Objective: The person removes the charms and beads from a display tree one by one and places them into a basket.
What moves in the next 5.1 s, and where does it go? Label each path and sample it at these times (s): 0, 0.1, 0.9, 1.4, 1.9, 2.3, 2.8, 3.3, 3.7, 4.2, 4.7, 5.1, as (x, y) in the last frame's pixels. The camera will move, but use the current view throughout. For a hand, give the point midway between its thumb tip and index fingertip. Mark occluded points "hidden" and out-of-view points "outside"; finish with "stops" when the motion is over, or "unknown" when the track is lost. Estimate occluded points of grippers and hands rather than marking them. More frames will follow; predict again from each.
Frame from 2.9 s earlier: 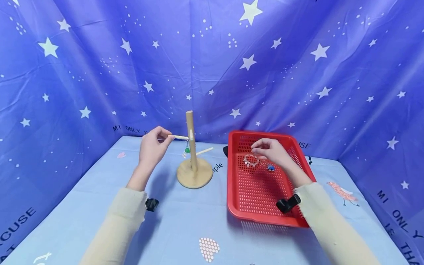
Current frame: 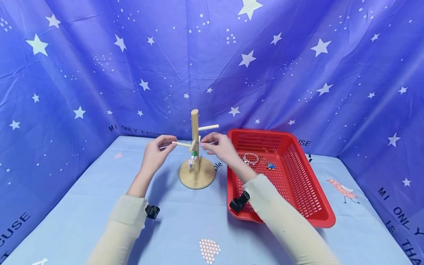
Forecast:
green and white charm keychain: (194, 153) (194, 153) (194, 153) (194, 154) (193, 156) (193, 159) (191, 161) (190, 162) (190, 164) (193, 165) (198, 165) (203, 163)
right hand: (204, 143) (203, 143) (198, 144) (198, 145) (198, 146) (197, 148) (196, 150) (196, 152) (196, 153) (198, 154) (203, 154) (209, 153)

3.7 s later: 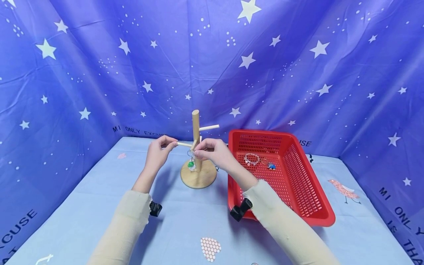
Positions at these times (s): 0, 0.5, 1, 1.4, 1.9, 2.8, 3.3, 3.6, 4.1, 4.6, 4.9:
green and white charm keychain: (191, 163) (194, 164) (199, 164) (204, 162) (214, 160) (235, 152) (241, 149) (241, 150) (242, 153) (240, 171) (242, 178)
right hand: (197, 152) (199, 153) (204, 153) (210, 152) (220, 149) (245, 140) (250, 137) (251, 137) (250, 141) (248, 159) (248, 167)

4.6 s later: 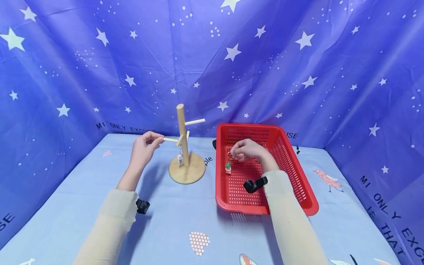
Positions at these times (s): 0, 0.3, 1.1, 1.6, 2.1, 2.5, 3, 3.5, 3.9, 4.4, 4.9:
left hand: (165, 137) (165, 137) (165, 136) (167, 138) (166, 139) (166, 143) (176, 147) (184, 149) (177, 144) (168, 139) (164, 140)
right hand: (236, 154) (236, 162) (239, 156) (242, 140) (239, 139) (230, 143) (217, 147) (207, 149) (202, 149) (198, 147) (194, 145)

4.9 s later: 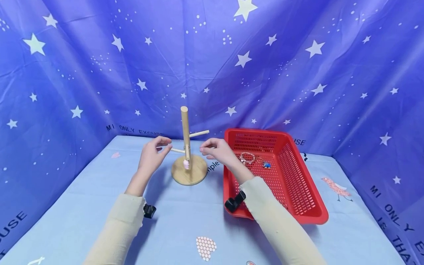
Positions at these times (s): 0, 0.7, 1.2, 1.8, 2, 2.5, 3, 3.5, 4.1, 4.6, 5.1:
pink charm keychain with gold ring: (187, 163) (187, 163) (187, 163) (189, 162) (189, 164) (189, 166) (190, 170) (189, 173) (192, 175) (197, 175) (207, 173)
right hand: (203, 149) (198, 147) (193, 149) (191, 149) (192, 150) (192, 153) (193, 155) (193, 158) (195, 162) (198, 162) (210, 159)

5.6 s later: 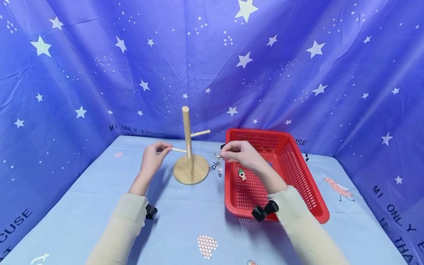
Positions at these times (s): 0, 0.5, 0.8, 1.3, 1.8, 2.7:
pink charm keychain with gold ring: (220, 169) (227, 164) (230, 161) (247, 161) (254, 164) (251, 176)
right hand: (224, 154) (239, 151) (246, 147) (255, 147) (262, 151) (263, 165)

